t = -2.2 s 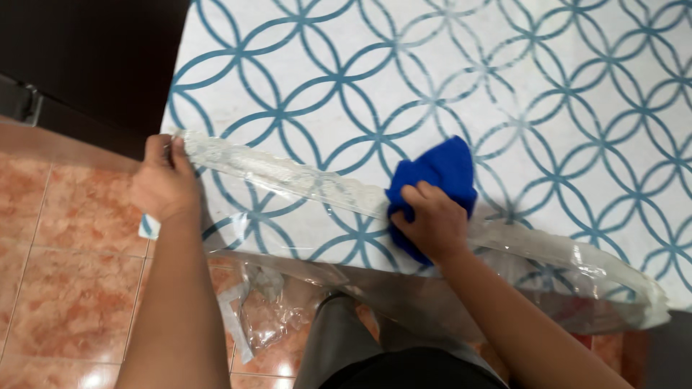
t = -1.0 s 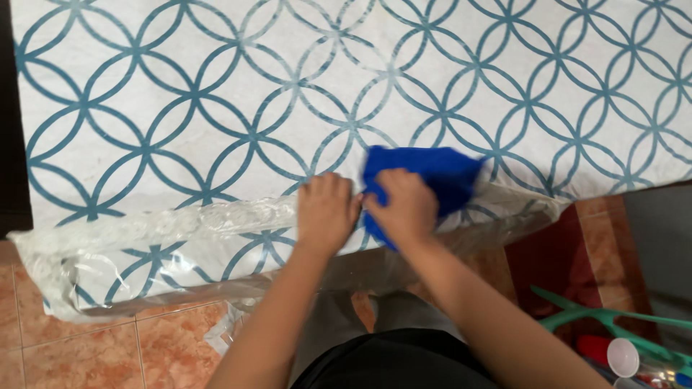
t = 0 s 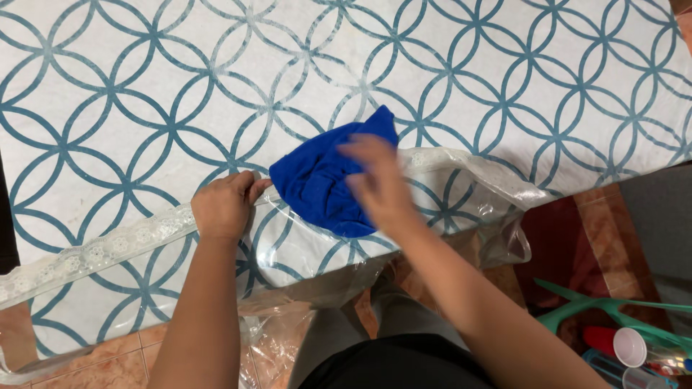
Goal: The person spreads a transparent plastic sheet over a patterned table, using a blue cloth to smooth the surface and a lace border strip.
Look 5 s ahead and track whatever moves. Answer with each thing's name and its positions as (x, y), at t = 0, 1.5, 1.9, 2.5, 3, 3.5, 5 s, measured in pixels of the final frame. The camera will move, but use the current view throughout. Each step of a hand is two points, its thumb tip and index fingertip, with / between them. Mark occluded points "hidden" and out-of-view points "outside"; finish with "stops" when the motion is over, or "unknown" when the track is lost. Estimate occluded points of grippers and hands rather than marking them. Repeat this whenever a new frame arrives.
blue cloth: (330, 178) (425, 170) stops
clear plastic sheet with lace border: (292, 265) (367, 261) (373, 265) (440, 246) (459, 233) (464, 227) (405, 247)
left hand: (271, 181)/(250, 192) (443, 196)/(434, 156) (442, 191)/(444, 158) (435, 195)/(439, 163) (429, 195)/(424, 163) (413, 197)/(407, 163) (345, 181)/(335, 153)
right hand: (353, 181)/(352, 153) (515, 211)/(541, 183) (534, 198)/(535, 182) (666, 159)/(661, 154) (604, 104)/(615, 84) (620, 137)/(623, 113) (357, 216)/(347, 182)

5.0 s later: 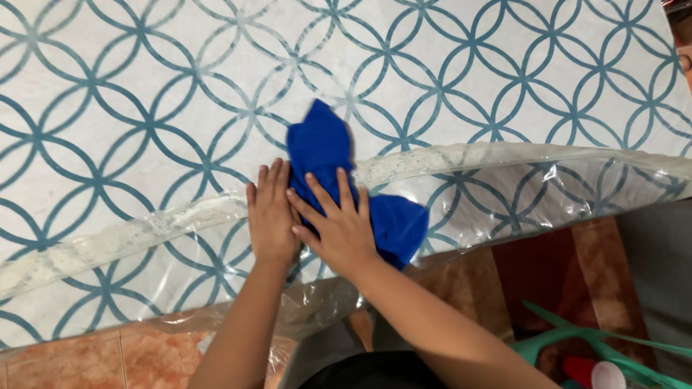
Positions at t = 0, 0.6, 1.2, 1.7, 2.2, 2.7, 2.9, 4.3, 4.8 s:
blue cloth: (346, 189) (474, 139) (499, 120) (449, 161) (404, 175) (439, 166) (398, 173) (560, 139) (471, 145)
clear plastic sheet with lace border: (346, 265) (361, 258) (353, 254) (362, 251) (356, 251) (352, 253) (351, 256) (392, 249) (391, 250)
left hand: (291, 191)/(284, 161) (322, 193)/(298, 188) (267, 194)/(252, 198) (362, 168)/(342, 179) (335, 179)/(321, 194) (336, 176)/(325, 189) (334, 179)/(324, 191) (392, 190)/(368, 203) (388, 184)/(373, 192)
right hand: (300, 228)/(290, 193) (452, 146)/(456, 133) (484, 143)/(489, 134) (423, 173)/(429, 159) (365, 198)/(372, 189) (394, 179)/(401, 168) (365, 200)/(370, 187) (541, 143)/(548, 130) (458, 165)/(460, 154)

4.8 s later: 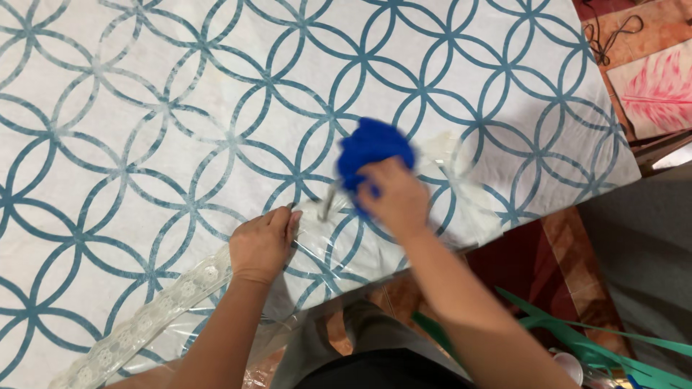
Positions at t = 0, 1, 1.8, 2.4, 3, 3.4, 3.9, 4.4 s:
blue cloth: (374, 162) (452, 122) (474, 127) stops
clear plastic sheet with lace border: (308, 281) (286, 279) (266, 305) outside outside outside outside outside
left hand: (297, 212)/(285, 222) (241, 233)/(232, 238) (389, 183)/(384, 175) outside/(278, 288) outside unknown
right hand: (368, 183)/(368, 171) (432, 151)/(432, 138) (421, 174)/(433, 125) (383, 307)/(374, 295) (420, 379)/(395, 333) (334, 364)/(342, 318) (363, 319)/(360, 306) outside

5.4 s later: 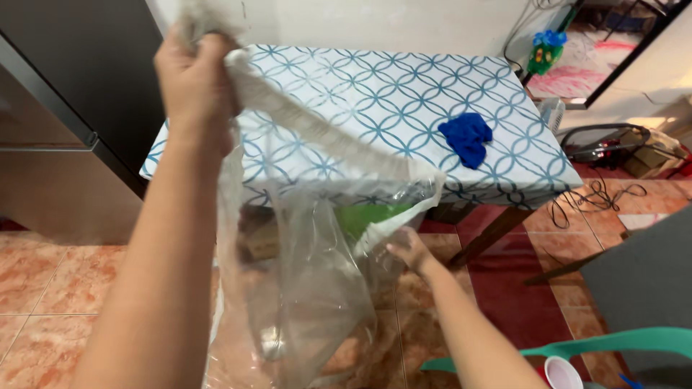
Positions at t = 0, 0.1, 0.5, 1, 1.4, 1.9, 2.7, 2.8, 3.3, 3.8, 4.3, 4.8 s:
clear plastic sheet with lace border: (308, 243) (302, 244) (307, 225) (325, 182) (307, 146) (329, 92) (352, 138) (346, 138) (352, 132) (355, 111) (353, 107) (343, 123)
left hand: (224, 39)/(230, 25) (201, 40)/(204, 23) (45, 42)/(50, 51) unknown
right hand: (390, 248)/(396, 231) (391, 252)/(400, 228) (523, 200)/(513, 195) (500, 143)/(512, 142) (454, 109)/(473, 110) unknown

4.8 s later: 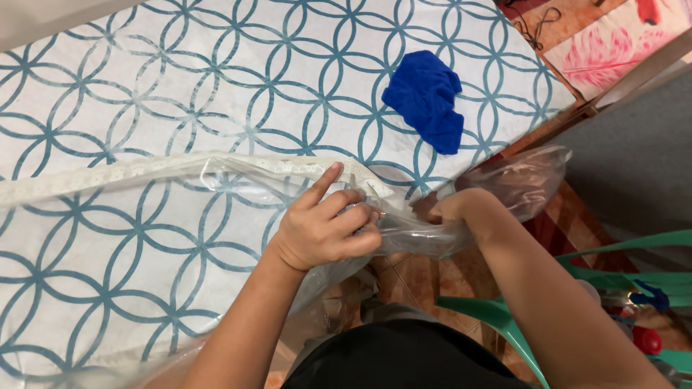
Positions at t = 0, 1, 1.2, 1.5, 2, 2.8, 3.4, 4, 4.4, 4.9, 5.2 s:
blue cloth: (425, 97) (425, 97) (425, 97) (418, 73) (228, 102) (13, 164) outside outside outside outside outside
clear plastic sheet with lace border: (222, 270) (259, 228) (276, 223) (286, 225) (218, 246) (121, 275) (82, 286) (73, 283) (61, 282) (97, 271) (100, 274)
left hand: (370, 202)/(358, 231) (342, 160)/(337, 128) (345, 180)/(340, 152) (362, 175)/(353, 146) (371, 168)/(364, 147) (171, 208)/(135, 190) outside outside outside outside outside
right hand: (449, 232)/(434, 226) (473, 21)/(471, 22) (408, 73)/(423, 66) (405, 87)/(410, 60) (291, 113)/(260, 93) (97, 195)/(42, 179) (26, 213)/outside outside outside (64, 196)/(52, 178) (22, 224)/(3, 193)

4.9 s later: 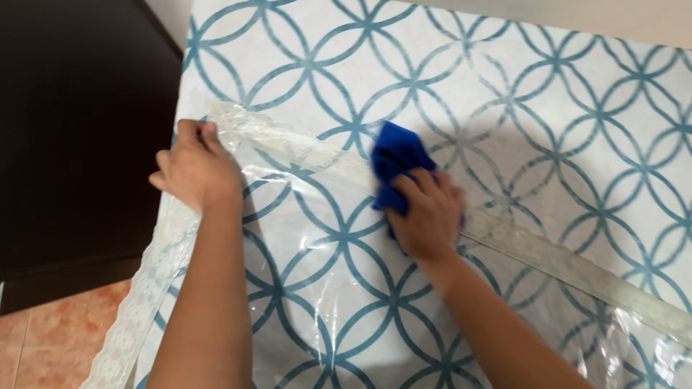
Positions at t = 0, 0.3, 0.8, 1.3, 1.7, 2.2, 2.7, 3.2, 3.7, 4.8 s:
blue cloth: (404, 173) (363, 177) (465, 214) (426, 189) (568, 263) outside (669, 307) outside (685, 313) outside
clear plastic sheet with lace border: (351, 286) (380, 313) (393, 332) (416, 341) (479, 372) outside outside (557, 388) (548, 385) outside
left hand: (207, 123)/(207, 134) (292, 149)/(269, 125) (325, 177)/(309, 126) (339, 181)/(320, 128) (398, 190)/(389, 151) (565, 278)/(580, 244) (621, 290)/(596, 268) (523, 249)/(506, 232) (584, 278)/(541, 272) (551, 288)/(514, 288)
right hand: (382, 201)/(388, 179) (332, 207)/(339, 169) (436, 261)/(458, 212) (398, 245)/(404, 197) (536, 284)/(562, 250) (672, 338)/outside (633, 344)/(665, 311) (651, 323)/(678, 302) (658, 327)/outside (662, 317)/(688, 306)

